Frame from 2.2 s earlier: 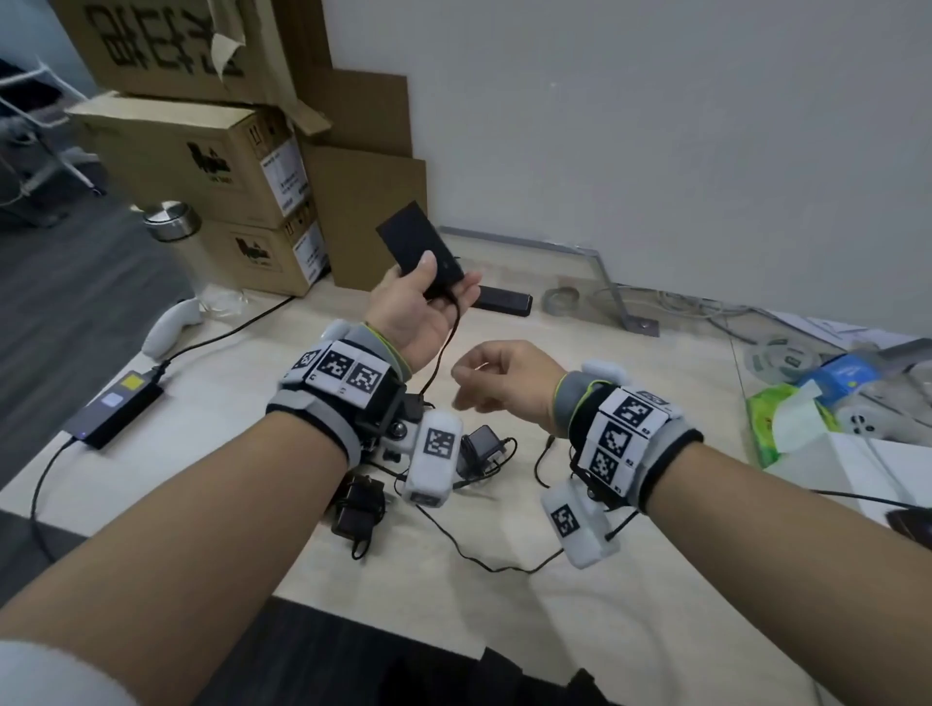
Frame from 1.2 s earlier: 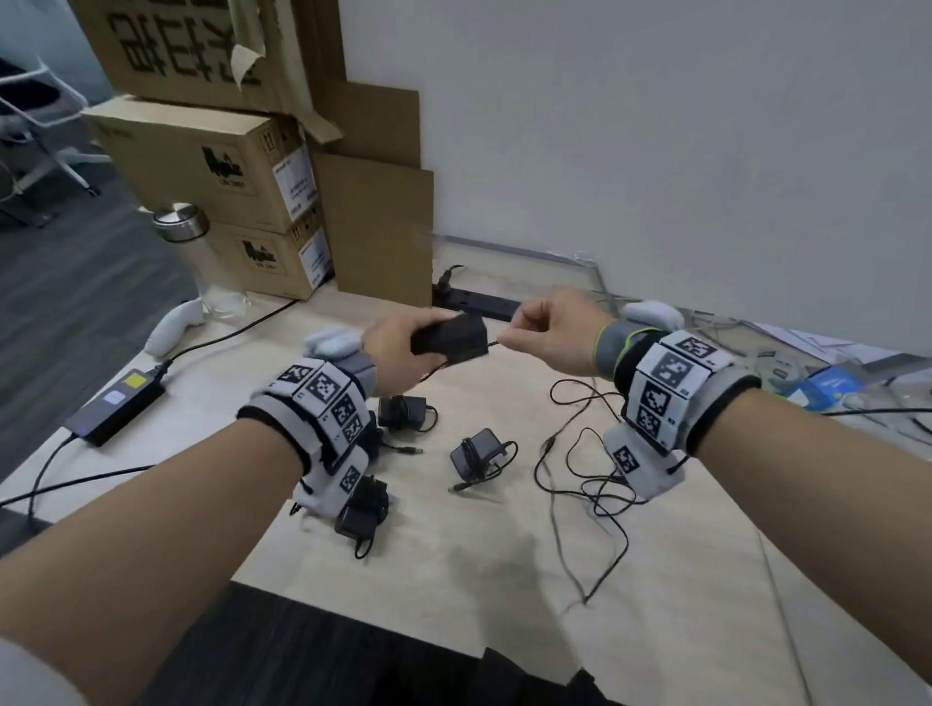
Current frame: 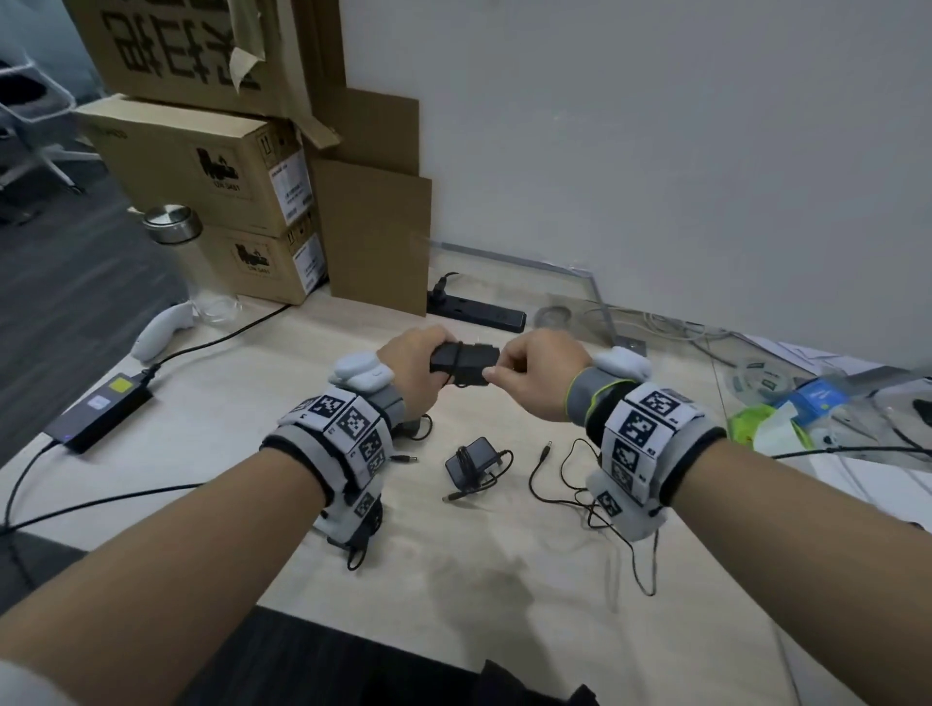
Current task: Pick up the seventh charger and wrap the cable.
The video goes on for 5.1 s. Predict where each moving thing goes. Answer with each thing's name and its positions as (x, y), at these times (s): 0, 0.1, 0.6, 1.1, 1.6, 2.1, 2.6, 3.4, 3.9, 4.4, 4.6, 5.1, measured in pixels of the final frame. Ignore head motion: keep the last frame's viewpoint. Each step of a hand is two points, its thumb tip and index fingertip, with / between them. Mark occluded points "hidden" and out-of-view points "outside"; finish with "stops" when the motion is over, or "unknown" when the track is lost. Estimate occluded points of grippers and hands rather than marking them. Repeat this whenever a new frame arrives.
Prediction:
large black charger with cable: (465, 362) (463, 384) (490, 363) (497, 340) (470, 317) (492, 370) (471, 304) (489, 302) (476, 350) (491, 279) (473, 273) (473, 362)
left hand: (447, 367)/(458, 348) (440, 381)/(461, 369) (471, 375)/(487, 353) (480, 339)/(483, 342) (464, 318)/(449, 313) (477, 384)/(483, 355) (471, 313)/(456, 299) (482, 317)/(472, 300) (467, 364)/(477, 337) (480, 293)/(475, 270) (473, 289)/(459, 271) (457, 379)/(469, 346)
right hand: (485, 367)/(506, 385) (486, 358)/(509, 371) (521, 344)/(522, 361) (506, 362)/(510, 376) (512, 351)/(503, 371) (512, 318)/(529, 332) (497, 340)/(497, 364) (513, 311)/(520, 334) (493, 323)/(506, 341) (515, 303)/(501, 312) (492, 307)/(485, 333) (476, 307)/(509, 319)

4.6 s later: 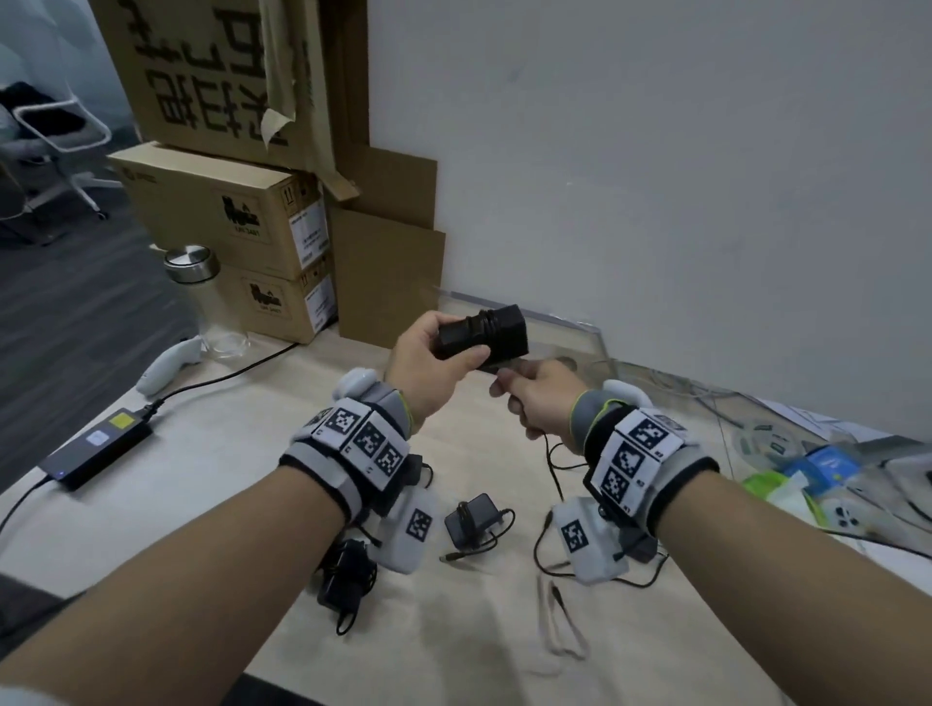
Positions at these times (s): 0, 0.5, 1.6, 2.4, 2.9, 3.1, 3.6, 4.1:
large black charger with cable: (482, 336) (478, 426) (456, 381) (472, 349) (457, 374) (468, 416) (488, 378) (496, 337)
left hand: (482, 352)/(468, 334) (461, 441)/(475, 409) (448, 390)/(452, 369) (462, 363)/(461, 336) (457, 385)/(463, 361) (459, 420)/(475, 399) (476, 389)/(480, 359) (486, 354)/(482, 332)
right hand: (499, 370)/(491, 396) (484, 372)/(516, 384) (494, 394)/(494, 417) (482, 387)/(466, 405) (475, 396)/(472, 422) (486, 397)/(499, 414) (515, 366)/(500, 370) (499, 359)/(495, 350)

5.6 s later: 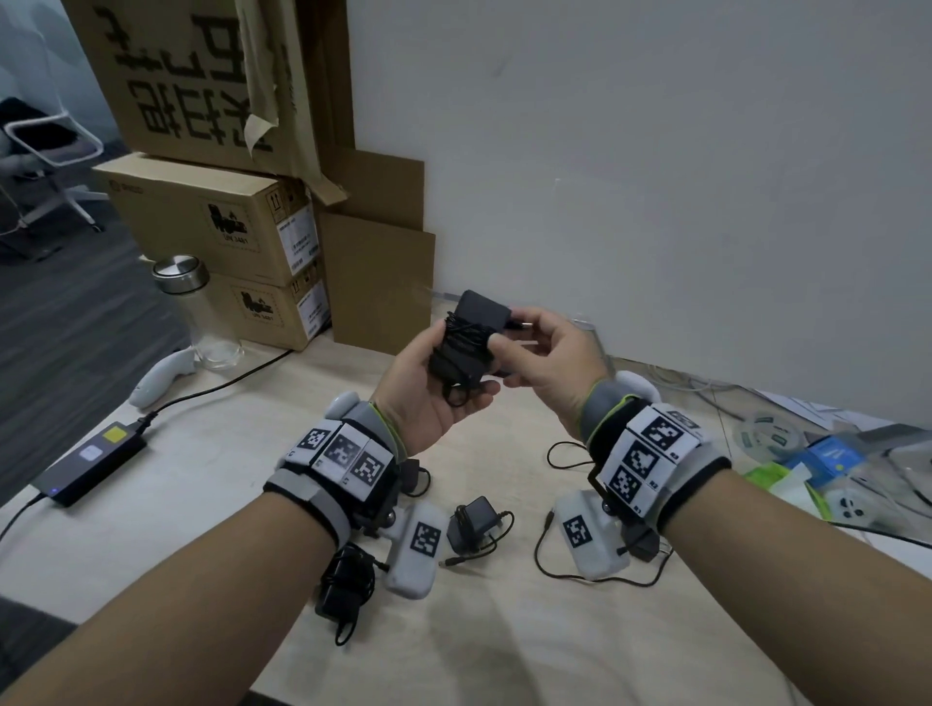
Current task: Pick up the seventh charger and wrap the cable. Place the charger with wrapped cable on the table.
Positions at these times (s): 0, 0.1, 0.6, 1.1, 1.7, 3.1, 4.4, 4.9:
large black charger with cable: (470, 341) (469, 335) (489, 345) (474, 349) (473, 339) (483, 338) (434, 442) (440, 512)
left hand: (446, 321)/(494, 342) (439, 314)/(497, 338) (450, 315)/(517, 356) (454, 310)/(507, 352) (450, 312)/(506, 341) (461, 306)/(510, 334) (429, 426)/(438, 413) (449, 527)/(437, 477)
right hand: (490, 338)/(503, 318) (485, 343)/(497, 314) (509, 356)/(499, 351) (512, 349)/(501, 336) (514, 329)/(500, 328) (506, 341)/(496, 332) (481, 437)/(483, 437) (455, 491)/(465, 481)

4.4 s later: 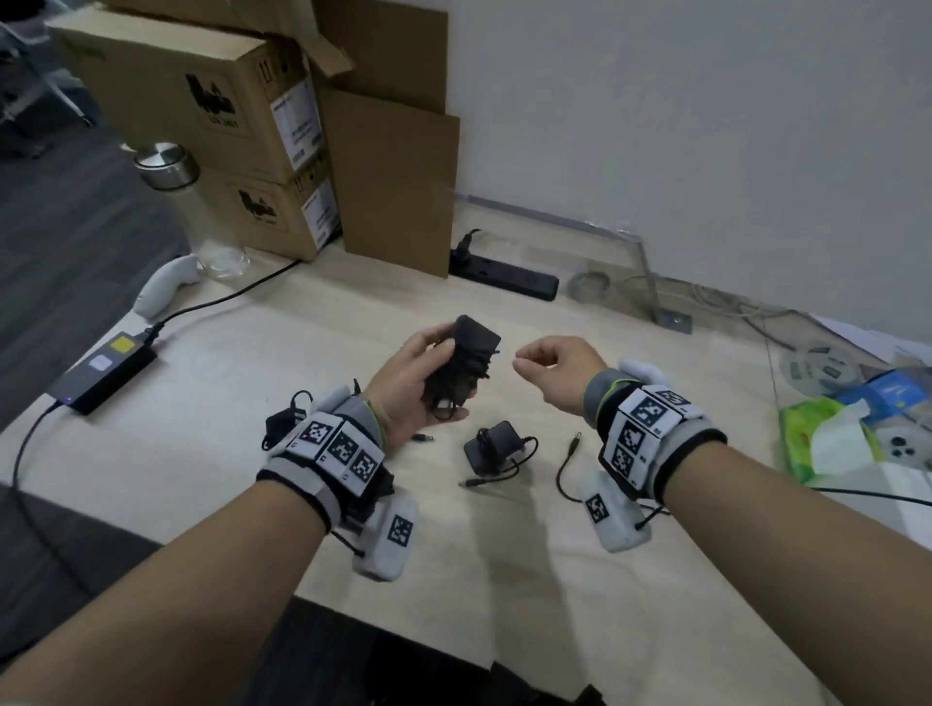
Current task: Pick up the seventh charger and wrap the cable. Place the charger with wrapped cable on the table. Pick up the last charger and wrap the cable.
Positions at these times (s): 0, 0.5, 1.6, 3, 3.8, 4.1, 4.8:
large black charger with cable: (460, 364) (463, 435) (446, 437) (437, 442) (446, 457) (436, 465) (436, 465)
black charger with thin cable: (676, 465) (676, 465) (676, 465) (676, 465) (676, 465) (671, 455) (662, 433)
left hand: (454, 345)/(464, 331) (473, 451)/(461, 399) (470, 463)/(420, 374) (459, 456)/(420, 408) (488, 479)/(425, 401) (531, 443)/(512, 410) (557, 465)/(550, 444)
right hand: (511, 359)/(513, 359) (480, 415)/(490, 404) (463, 410)/(460, 398) (452, 447)/(447, 442) (558, 429)/(555, 417) (632, 427)/(661, 400) (634, 439)/(656, 411)

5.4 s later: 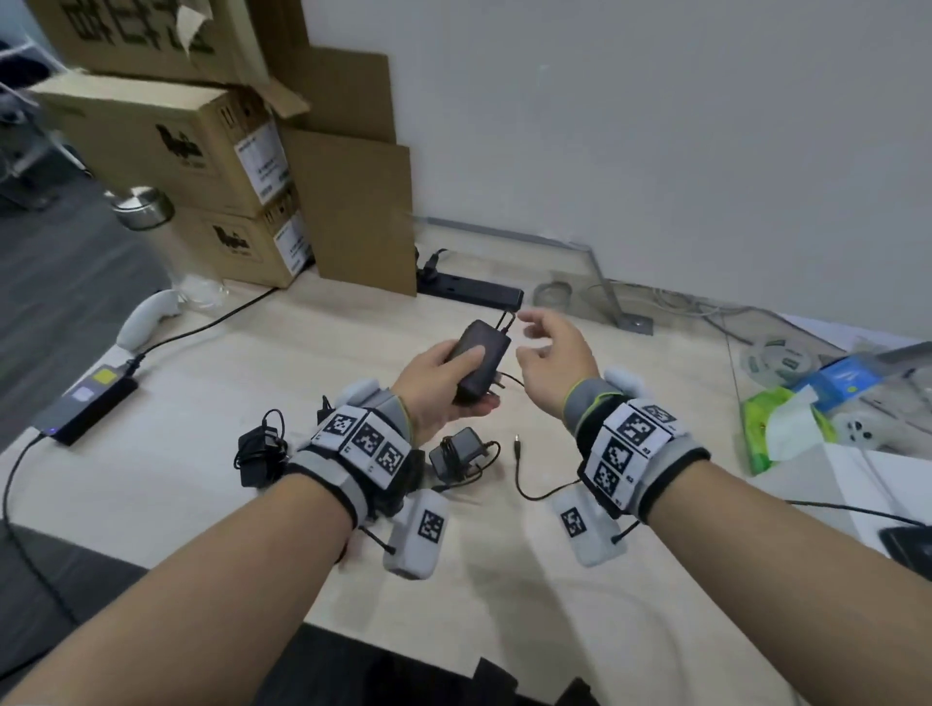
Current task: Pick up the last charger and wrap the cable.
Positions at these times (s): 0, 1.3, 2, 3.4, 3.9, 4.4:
black charger with thin cable: (478, 360) (423, 293) (464, 294) (453, 252) (420, 281) (433, 264)
left hand: (480, 350)/(483, 352) (449, 313)/(456, 295) (442, 325)/(455, 283) (441, 285)/(442, 251) (419, 300)/(427, 263) (424, 299)/(425, 260)
right hand: (524, 346)/(514, 316) (438, 322)/(457, 340) (491, 271)/(496, 284) (496, 276)/(489, 286) (452, 281)/(473, 306) (479, 282)/(472, 298)

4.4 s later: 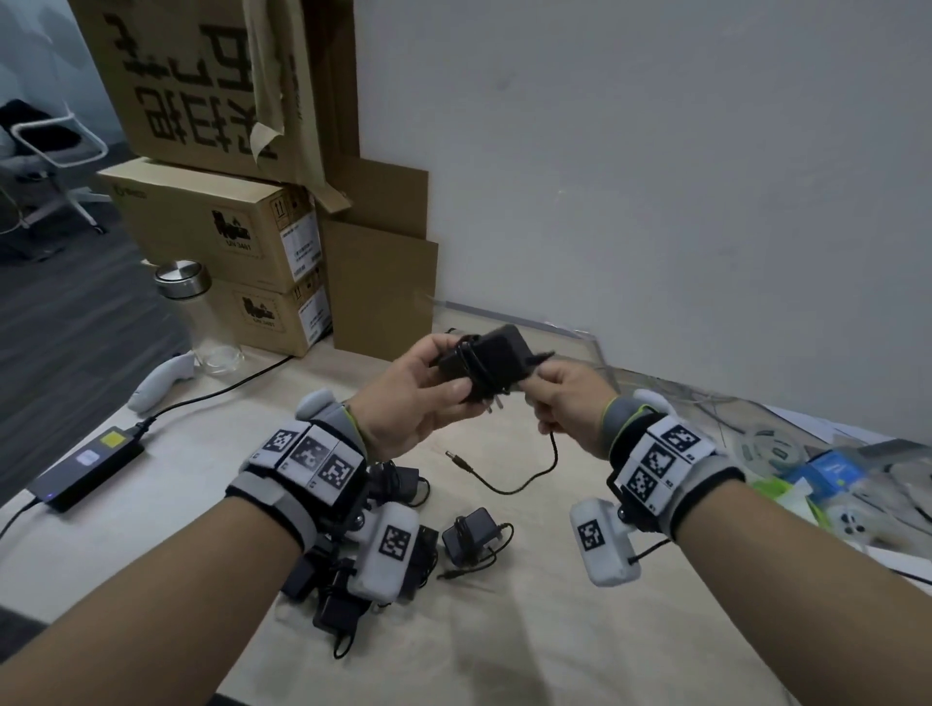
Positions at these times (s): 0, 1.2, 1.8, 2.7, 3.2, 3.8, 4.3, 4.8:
black charger with thin cable: (486, 364) (479, 412) (471, 363) (452, 358) (462, 366) stops
left hand: (473, 393)/(474, 357) (459, 430)/(490, 385) (467, 383)/(465, 346) (457, 372)/(457, 358) (469, 381)/(464, 370) (478, 372)/(467, 363) stops
right hand: (514, 376)/(509, 390) (502, 362)/(516, 381) (501, 387)/(490, 397) (504, 394)/(488, 371) (498, 350)/(497, 328) (489, 368)/(481, 330) (504, 363)/(484, 356) (493, 369)/(472, 346)

